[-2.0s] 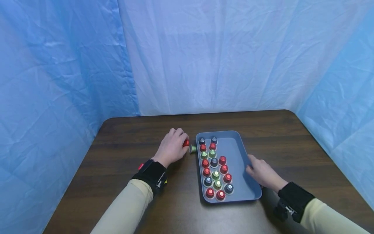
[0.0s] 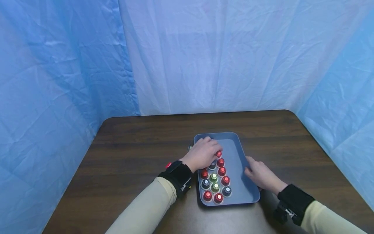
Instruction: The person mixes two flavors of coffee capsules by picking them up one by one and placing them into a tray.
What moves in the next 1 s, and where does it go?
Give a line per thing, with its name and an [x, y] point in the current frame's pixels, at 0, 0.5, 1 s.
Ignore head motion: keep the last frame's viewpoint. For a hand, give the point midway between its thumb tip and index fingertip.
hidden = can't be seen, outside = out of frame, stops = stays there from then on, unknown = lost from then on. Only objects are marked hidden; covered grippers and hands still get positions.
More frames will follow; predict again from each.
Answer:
left hand: [218, 154] [218, 153] [211, 148]

